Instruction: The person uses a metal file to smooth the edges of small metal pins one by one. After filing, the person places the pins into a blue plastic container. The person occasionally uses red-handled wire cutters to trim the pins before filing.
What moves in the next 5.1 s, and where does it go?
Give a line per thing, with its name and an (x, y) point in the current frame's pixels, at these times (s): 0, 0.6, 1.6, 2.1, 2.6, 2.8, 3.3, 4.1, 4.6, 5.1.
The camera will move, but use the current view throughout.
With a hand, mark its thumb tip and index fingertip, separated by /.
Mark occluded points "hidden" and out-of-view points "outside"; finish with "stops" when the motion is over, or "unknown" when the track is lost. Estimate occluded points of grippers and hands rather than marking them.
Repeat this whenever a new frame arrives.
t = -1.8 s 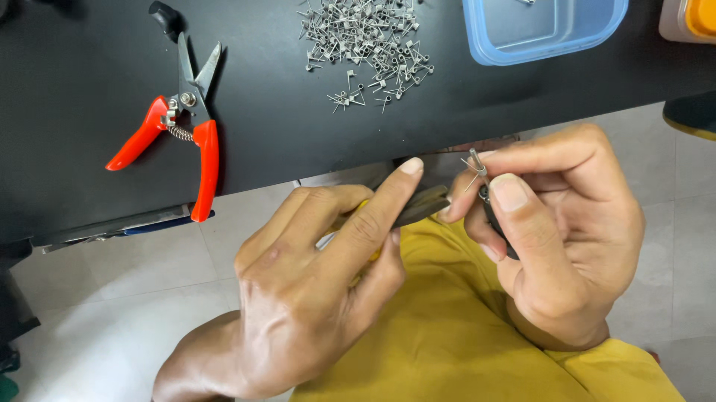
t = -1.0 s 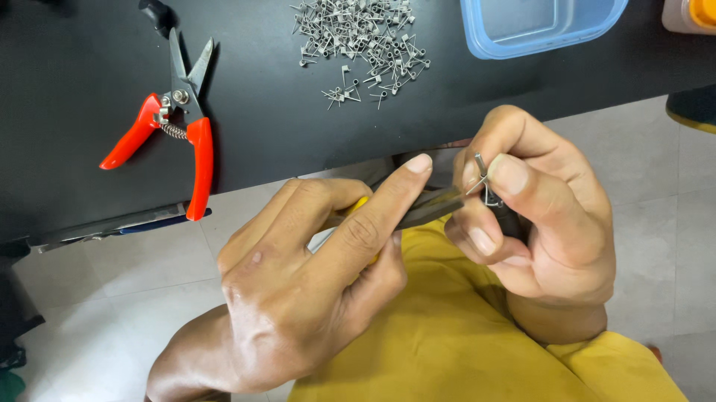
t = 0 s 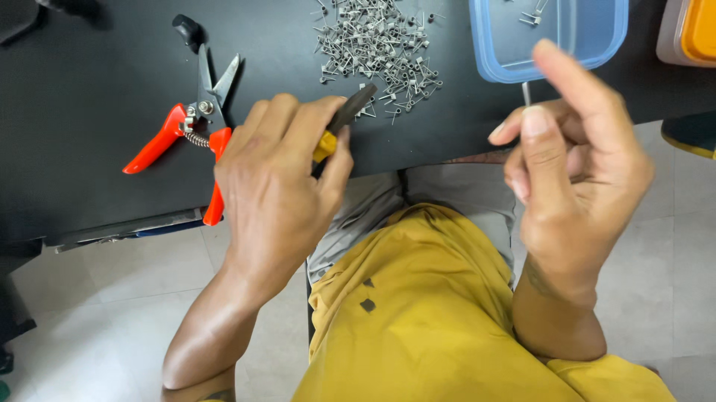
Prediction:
yellow-handled pliers: (336, 126) (317, 155) (367, 178) (399, 198) (408, 219) (408, 225) (420, 220) (429, 219) (418, 228) (335, 131)
black-handled metal rod tool: (528, 105) (380, 151) (467, 162) (484, 185) (483, 213) (491, 222) (482, 207) (497, 208) (507, 187) (520, 118)
small metal coil pin: hidden (356, 128) (432, 136) (452, 161) (475, 185) (477, 201) (477, 187) (491, 190) (500, 197) hidden
small metal coil pin: hidden hidden (330, 130) (330, 130) (330, 130) (330, 130) (330, 130) (330, 130) (330, 130) (348, 145)
left hand: (339, 125)/(339, 107) (334, 133)/(340, 135) (358, 182)/(373, 134) (382, 204)/(401, 155) (394, 215)/(417, 176) (395, 220)/(425, 184) (386, 213)/(425, 179) (379, 207)/(430, 178) (367, 211)/(426, 185) (335, 134)/(332, 117)
right hand: (536, 108)/(544, 52) (388, 152)/(364, 124) (434, 139)/(440, 128) (455, 174)/(476, 151) (495, 187)/(494, 184) (498, 201)/(491, 205) (503, 197)/(498, 187) (506, 179)/(498, 190) (524, 191)/(525, 194) (533, 123)/(533, 67)

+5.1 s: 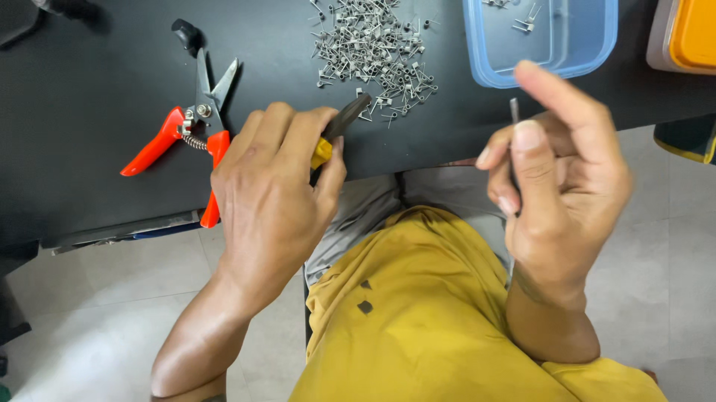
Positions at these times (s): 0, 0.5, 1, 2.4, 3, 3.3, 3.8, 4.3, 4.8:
yellow-handled pliers: (332, 133) (359, 210) (359, 204) (410, 224) (433, 218) (435, 219) (432, 237) (430, 225) (339, 136)
black-handled metal rod tool: (516, 121) (416, 207) (460, 170) (494, 221) (485, 211) (486, 214) (510, 219) (495, 194) (557, 101)
small metal coil pin: (345, 146) (369, 166) (427, 156) (479, 195) (480, 190) (482, 192) (502, 198) (488, 203) (559, 58)
left hand: (333, 136)/(329, 119) (377, 194)/(357, 173) (370, 185)/(373, 159) (406, 222)/(427, 181) (409, 213)/(438, 176) (409, 210)/(442, 174) (401, 226)/(443, 196) (392, 215)/(436, 182) (341, 135)/(350, 112)
right hand: (528, 125)/(528, 71) (408, 180)/(372, 161) (444, 166)/(430, 150) (503, 198)/(495, 193) (503, 198)/(498, 188) (500, 191)/(505, 191) (516, 187)/(496, 208) (510, 197)/(517, 195) (570, 99)/(574, 58)

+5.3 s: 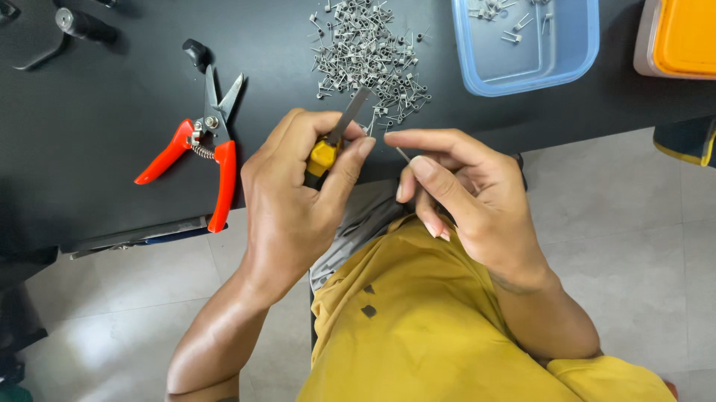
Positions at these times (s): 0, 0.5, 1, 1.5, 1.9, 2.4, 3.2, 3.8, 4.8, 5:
yellow-handled pliers: (333, 138) (332, 195) (389, 201) (407, 216) (411, 229) (413, 226) (422, 231) (423, 223) (358, 166) (363, 189)
black-handled metal rod tool: (409, 161) (423, 207) (480, 190) (496, 208) (489, 226) (487, 208) (495, 218) (495, 189) (419, 172) (409, 193)
small metal coil pin: (369, 130) (393, 182) (443, 166) (458, 175) (475, 203) (482, 186) (487, 197) (489, 198) hidden hidden
small metal coil pin: hidden hidden (360, 156) (360, 156) (360, 156) (360, 156) (360, 156) (360, 156) (393, 181) (402, 187)
left hand: (362, 139)/(352, 137) (392, 186)/(371, 181) (387, 206)/(404, 157) (391, 220)/(413, 175) (399, 222)/(427, 189) (390, 223)/(420, 192) (401, 224)/(432, 194) (385, 220)/(426, 186) (360, 166)/(359, 159) (388, 187)/(386, 185)
right hand: (418, 162)/(391, 140) (426, 195)/(385, 169) (444, 163)/(457, 156) (473, 184)/(479, 167) (494, 201)/(486, 208) (508, 196)/(501, 189) (497, 185)/(483, 207) (509, 188)/(514, 192) (426, 178)/(421, 174) (413, 195)/(420, 194)

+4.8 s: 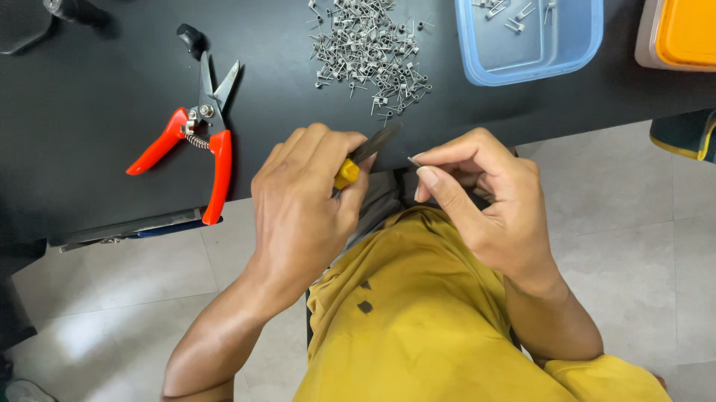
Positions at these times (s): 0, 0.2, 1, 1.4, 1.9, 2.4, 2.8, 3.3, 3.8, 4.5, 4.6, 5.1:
yellow-handled pliers: (357, 159) (363, 181) (399, 176) (428, 185) (434, 209) (424, 214) (453, 203) (447, 220) (440, 207) (389, 123) (388, 120) (378, 142)
black-handled metal rod tool: (418, 165) (409, 186) (511, 163) (522, 174) (535, 188) (496, 179) (504, 197) (522, 207) (508, 173) (501, 119) (478, 129) (450, 167)
small metal coil pin: (393, 174) (402, 180) (475, 141) (481, 149) (492, 172) (490, 174) (496, 178) (511, 186) (500, 181) hidden hidden hidden
left hand: (359, 159)/(358, 152) (388, 180)/(386, 178) (396, 189)/(410, 134) (413, 199)/(436, 142) (408, 218)/(443, 168) (415, 213)/(438, 169) (418, 196)/(461, 160) (402, 206)/(460, 177) (400, 200)/(446, 163) (394, 121)/(383, 113) (382, 124)/(382, 115) (419, 154)/(411, 166)
right hand: (426, 171)/(421, 167) (413, 188)/(420, 187) (478, 145)/(488, 140) (489, 167)/(506, 142) (510, 180)/(504, 167) (510, 197)/(499, 173) (525, 187)/(514, 179) (528, 173)/(506, 195) (521, 175)/(531, 175) (510, 124)/(499, 83) (487, 131)/(470, 103) (453, 167)/(439, 142)

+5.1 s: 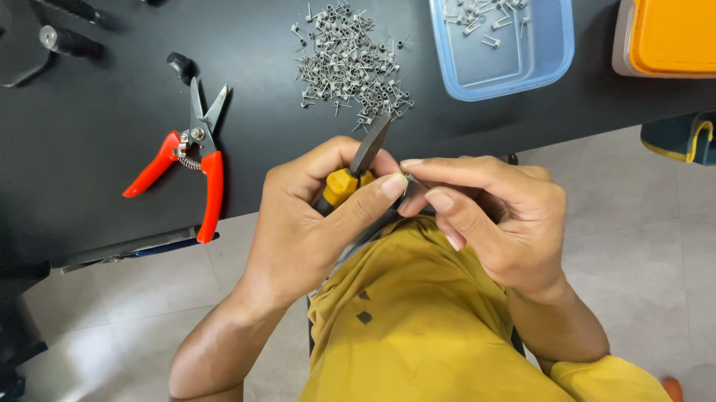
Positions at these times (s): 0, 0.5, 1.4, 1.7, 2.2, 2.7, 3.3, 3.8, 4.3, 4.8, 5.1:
yellow-handled pliers: (357, 170) (398, 207) (414, 232) (411, 228) (430, 227) (425, 222) (406, 223) (359, 125) (377, 158) (372, 180) (395, 187)
black-handled metal rod tool: (430, 190) (482, 194) (493, 227) (481, 206) (479, 223) (485, 217) (495, 180) (465, 137) (462, 189) (456, 196) (514, 184)
small metal coil pin: (407, 179) (447, 171) (479, 205) (474, 184) (473, 201) (480, 197) (489, 191) hidden hidden hidden hidden
left hand: (396, 181)/(390, 192) (389, 211)/(408, 164) (405, 227)/(434, 194) (394, 226)/(418, 191) (397, 219)/(433, 191) (381, 211)/(425, 186) (385, 216)/(411, 180) (366, 125)/(354, 121) (369, 147)/(390, 135) (397, 165)/(399, 140) (398, 200)/(419, 138)
right hand: (432, 191)/(418, 166) (454, 168)/(461, 161) (495, 201)/(487, 207) (502, 195)/(482, 182) (489, 202)/(490, 201) (494, 191)/(486, 199) (508, 183)/(509, 190) (471, 141)/(459, 105) (433, 144)/(419, 170) (436, 155)/(426, 143) (479, 155)/(479, 144)

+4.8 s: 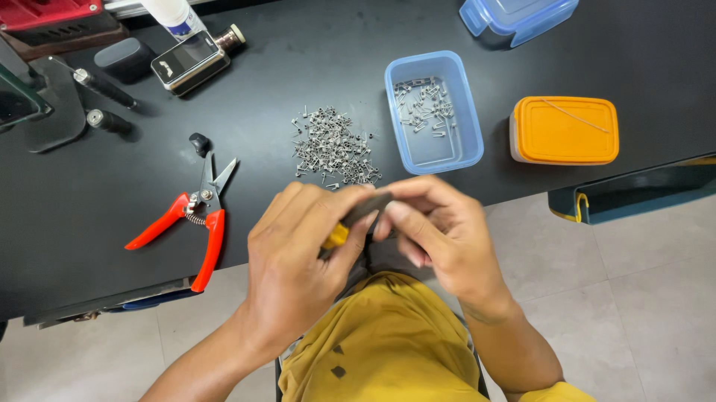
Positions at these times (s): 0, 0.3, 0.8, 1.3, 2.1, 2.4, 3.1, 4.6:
yellow-handled pliers: (349, 220) (365, 227) (388, 238) (378, 258) (398, 250) (395, 263) (383, 257) (319, 218)
black-handled metal rod tool: (408, 237) (442, 223) (447, 237) (442, 257) (433, 247) (442, 250) (444, 227) (413, 213)
small metal coil pin: hidden (409, 197) (421, 212) (430, 240) (429, 232) (436, 236) (439, 234) hidden
small metal coil pin: hidden (337, 184) (337, 184) (337, 184) (337, 184) (337, 184) (337, 184) (384, 195)
left hand: (366, 211)/(367, 193) (367, 237)/(380, 194) (377, 251)/(385, 210) (371, 256)/(394, 225) (370, 248)/(397, 218) (369, 257)/(398, 232) (344, 248)/(386, 221) (337, 224)/(336, 197)
right hand: (393, 207)/(385, 199) (419, 205)/(418, 198) (426, 222)/(437, 212) (441, 237)/(438, 245) (443, 233)/(438, 231) (445, 230)/(436, 245) (455, 224)/(457, 233) (386, 195)/(387, 190)

